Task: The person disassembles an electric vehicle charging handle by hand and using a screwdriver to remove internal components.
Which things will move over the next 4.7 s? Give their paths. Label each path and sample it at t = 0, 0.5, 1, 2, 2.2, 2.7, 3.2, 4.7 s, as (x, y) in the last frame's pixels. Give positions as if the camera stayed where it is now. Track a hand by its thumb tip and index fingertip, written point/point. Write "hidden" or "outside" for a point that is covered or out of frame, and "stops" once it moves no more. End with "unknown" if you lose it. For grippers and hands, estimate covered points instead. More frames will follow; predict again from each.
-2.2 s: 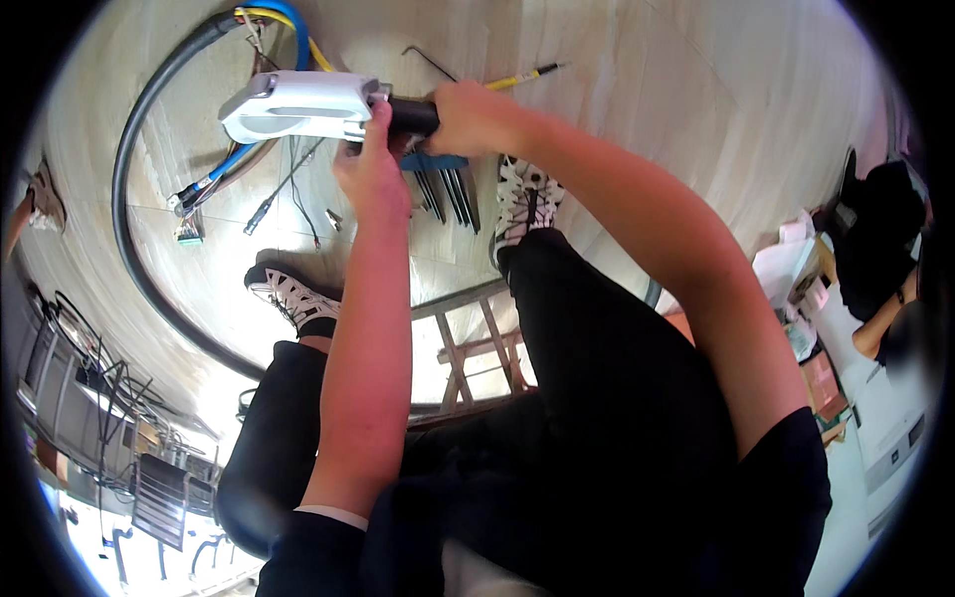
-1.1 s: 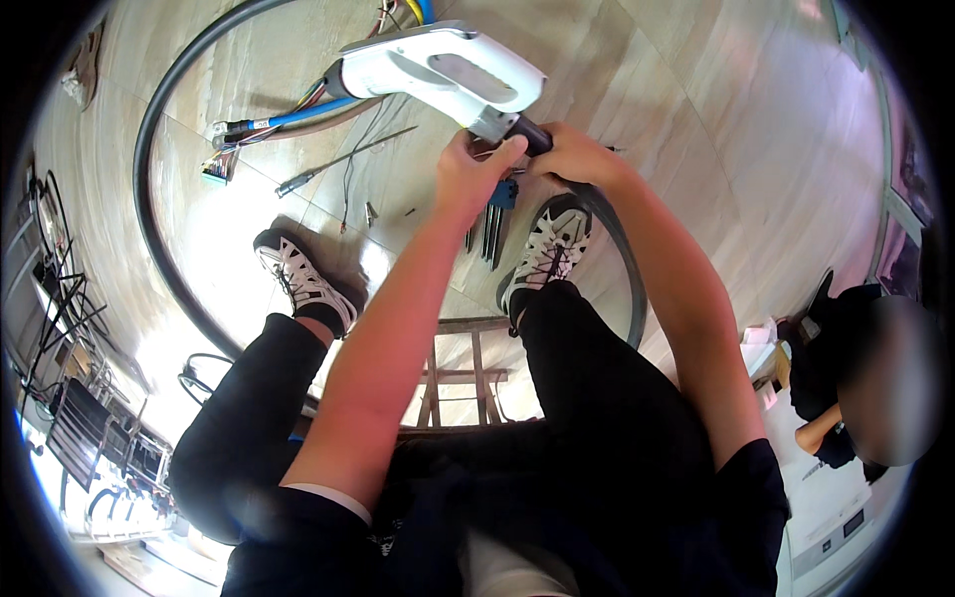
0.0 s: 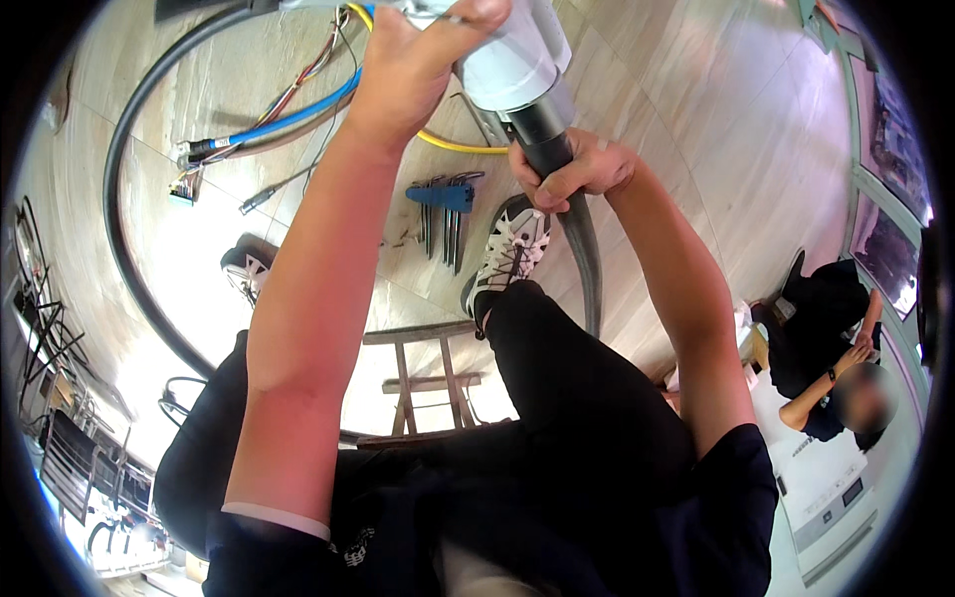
white EV charging handle: (485, 33) (640, 56) (645, 62) (616, 68) (564, 64) (421, 93) (409, 95) (378, 99)
thick black charging cable: (112, 194) (138, 171) (140, 175) (147, 161) (142, 158) (141, 175) (154, 157) (223, 100)
metal cable clamp half: (537, 116) (646, 114) (663, 107) (635, 115) (580, 108) (498, 150) (469, 124) (539, 125)
metal cable clamp half: (507, 128) (612, 118) (606, 102) (580, 110) (543, 112) (474, 176) (432, 167) (397, 158)
left hand: outside (693, 74)/(630, 0) (675, 139)/(594, 47) (669, 150)/(580, 57) (627, 123)/(566, 78) (554, 150)/(512, 123) (487, 142)/(462, 141) (433, 134)/(426, 120)
right hand: (544, 198)/(539, 176) (608, 203)/(599, 173) (613, 184)/(598, 167) (597, 187)/(576, 147) (565, 180)/(554, 144) (544, 226)/(545, 196) (483, 212)/(486, 201) (456, 198)/(472, 200)

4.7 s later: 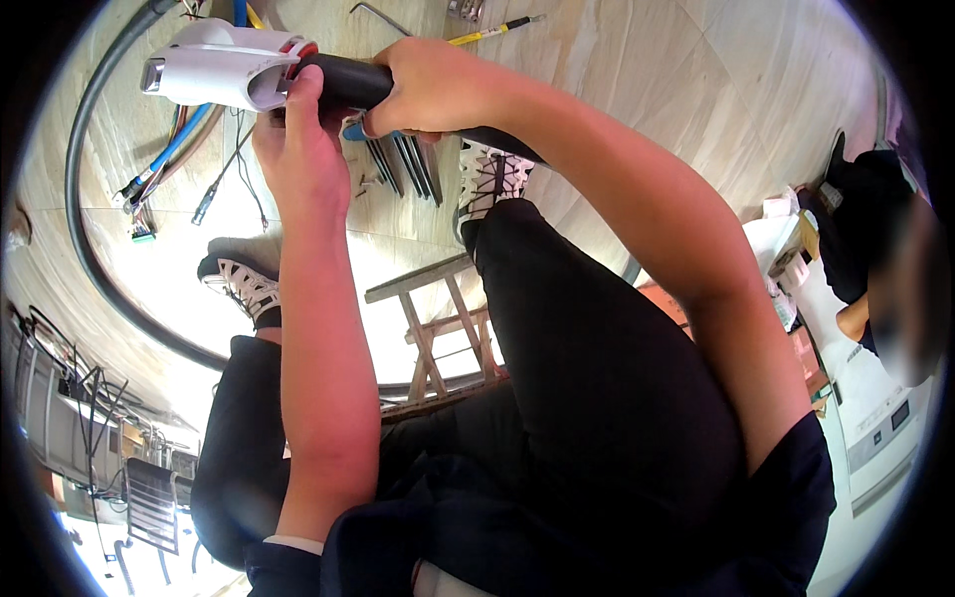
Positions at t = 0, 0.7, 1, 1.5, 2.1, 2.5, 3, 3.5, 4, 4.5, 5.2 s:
white EV charging handle: (227, 69) (223, 69) (223, 73) (252, 48) (245, 52) (248, 49) (241, 66) (206, 86) (195, 83) (204, 67) (220, 69)
thick black charging cable: (73, 187) (83, 170) (87, 169) (69, 227) (69, 209) (70, 200) (71, 186) (72, 184) (64, 204) (69, 191) (69, 193)
metal cable clamp half: (281, 116) (272, 118) hidden hidden hidden hidden (322, 107) (279, 130) (273, 128) (300, 121) (324, 122)
left hand: (306, 71)/(307, 57) (308, 73)/(298, 61) (309, 79)/(305, 58) (356, 22)/(358, 30) (333, 39)/(331, 46) (345, 47)/(336, 43) (300, 107)/(189, 128) (240, 75)/(203, 79) (232, 71)/(208, 68) (272, 67)/(294, 61) (306, 72)/(317, 68)
right hand: (374, 132)/(404, 125) (369, 136)/(381, 108) (375, 135)/(386, 114) (409, 95)/(422, 83) (387, 111)/(397, 78) (390, 111)/(398, 76) (387, 128)/(391, 94) (371, 148)/(368, 115) (362, 146)/(364, 105) (368, 130)/(369, 88) (378, 129)/(370, 86)

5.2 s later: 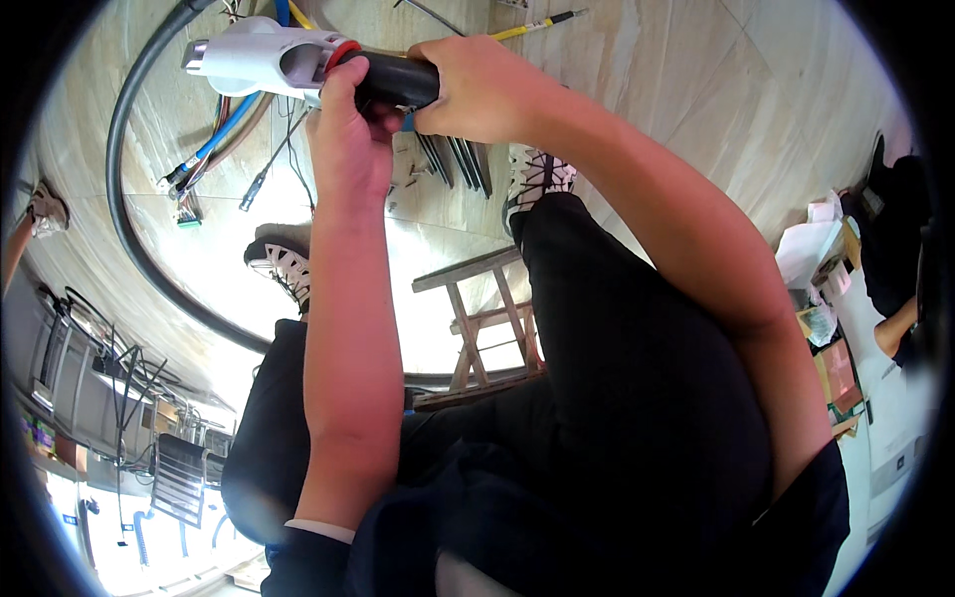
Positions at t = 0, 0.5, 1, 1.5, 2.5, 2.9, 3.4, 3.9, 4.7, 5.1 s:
white EV charging handle: (266, 60) (270, 49) (260, 47) (244, 30) (252, 31) (255, 38) (272, 33) (293, 13) (304, 8) (304, 8)
thick black charging cable: (113, 176) (123, 241) (131, 269) (140, 300) (134, 284) (141, 291) (146, 291) (129, 267) (123, 253) (123, 253)
metal cable clamp half: (373, 110) (378, 82) (383, 56) (403, 24) (407, 24) (395, 31) (408, 32) (362, 111) (340, 160) (337, 201)
left hand: (354, 62)/(364, 58) (388, 27)/(391, 38) (414, 19)/(394, 39) (433, 6)/(424, 37) outside/(412, 35) outside/(410, 43) (449, 5)/(414, 49) (412, 94)/(370, 88) (384, 176)/(347, 123) (369, 206)/(335, 182)
right hand: (427, 117)/(418, 76) (450, 97)/(446, 67) (464, 93)/(462, 62) (499, 60)/(492, 46) (481, 59)/(489, 47) (472, 66)/(484, 45) (463, 58)/(482, 45) (475, 52)/(492, 42) outside outside

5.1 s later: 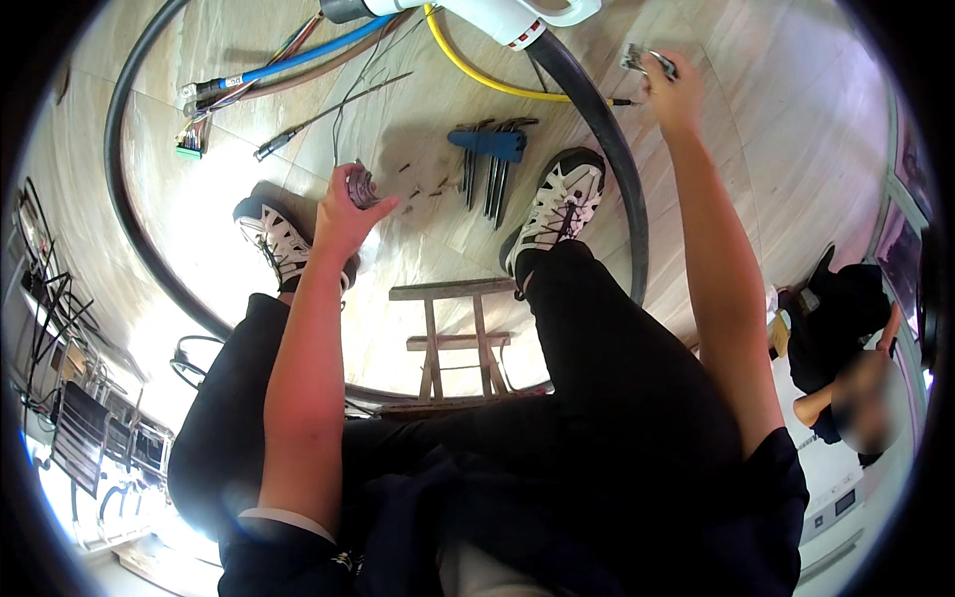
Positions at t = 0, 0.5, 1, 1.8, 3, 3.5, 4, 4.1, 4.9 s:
white EV charging handle: (477, 10) (477, 10) (477, 10) (447, 34) (424, 125) (436, 135) (448, 164) (444, 171) (424, 221)
metal cable clamp half: (645, 61) (464, 181) (420, 127) (411, 128) stops
metal cable clamp half: (361, 187) (382, 141) stops
left hand: (389, 203)/(362, 168) (389, 169)/(403, 128) (374, 110)/(354, 74) (328, 91)/(320, 12) (304, 191)/(297, 127) (315, 197)/(312, 133) (345, 249)/(328, 161) (348, 258)/(334, 166) (342, 285)/(326, 216)
right hand: (639, 58)/(642, 57) (470, 170)/(468, 158) (426, 126)/(430, 108) outside/(555, 28) (414, 43)/(530, 103) (436, 57)/(533, 117) (450, 92)/(543, 145) (444, 113)/(542, 161) (423, 181)/(508, 192)

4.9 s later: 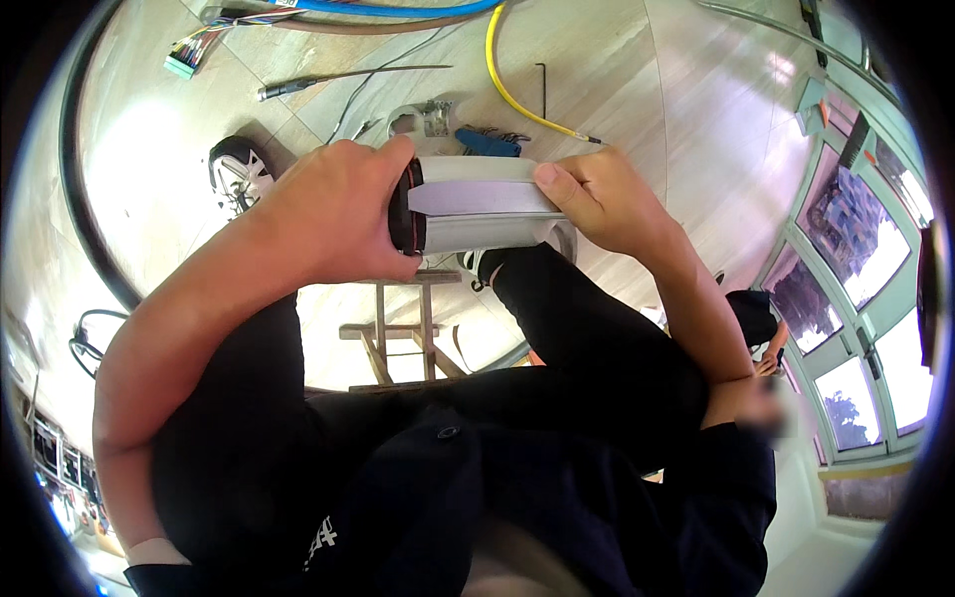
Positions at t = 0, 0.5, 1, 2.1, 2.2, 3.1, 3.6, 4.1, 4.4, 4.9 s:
white EV charging handle: (480, 203) (474, 207) (474, 202) (468, 141) (460, 135) (527, 111) (525, 103) (524, 118) (574, 176) (543, 192)
thick black charging cable: (70, 149) (70, 149) (70, 149) outside outside outside outside outside stops
left hand: (400, 247)/(398, 174) (391, 252)/(381, 185) (397, 249)/(390, 179) (375, 196)/(373, 134) (377, 188)/(376, 127) (434, 155)/(394, 88) (441, 140)/(396, 78) (433, 184)/(425, 91) (446, 226)/(453, 126) (464, 253)/(459, 162)
right hand: (535, 173)/(560, 197) (531, 172)/(559, 200) (530, 166)/(558, 193) (535, 205)/(549, 167) (524, 215)/(535, 179) (564, 211)/(560, 190) (553, 204)/(549, 175) (699, 118)/(643, 111) (597, 151)/(602, 169) (606, 146)/(629, 185)

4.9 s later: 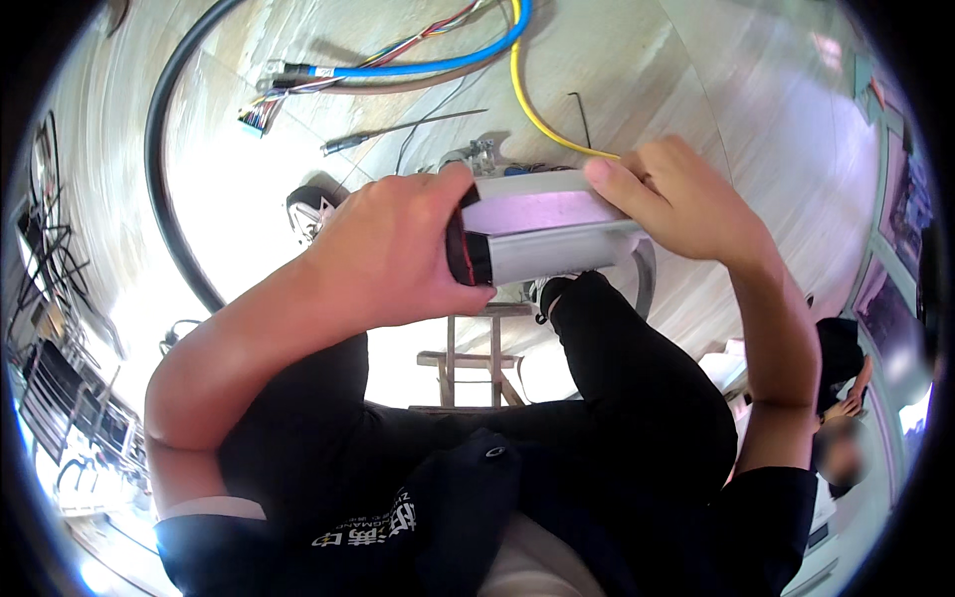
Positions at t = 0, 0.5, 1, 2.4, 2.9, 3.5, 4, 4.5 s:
white EV charging handle: (545, 224) (538, 254) (542, 259) (729, 147) (711, 153) (682, 144) (594, 99) (554, 104)
thick black charging cable: (155, 164) (155, 164) (155, 164) (155, 164) (155, 164) (155, 164) (275, 13) (283, 10)
left hand: (470, 284)/(459, 205) (454, 295)/(455, 220) (451, 300)/(453, 223) (732, 188)/(699, 92) (757, 220)/(695, 63) (707, 151)/(657, 52) (527, 64)/(502, 32) (554, 167)/(589, 123)
right hand: (587, 170)/(641, 206) (600, 214)/(629, 251) (613, 214)/(643, 255) (674, 164)/(723, 134) (670, 201)/(662, 142) (649, 199)/(656, 143) (619, 228)/(625, 212) (619, 244)/(627, 226)

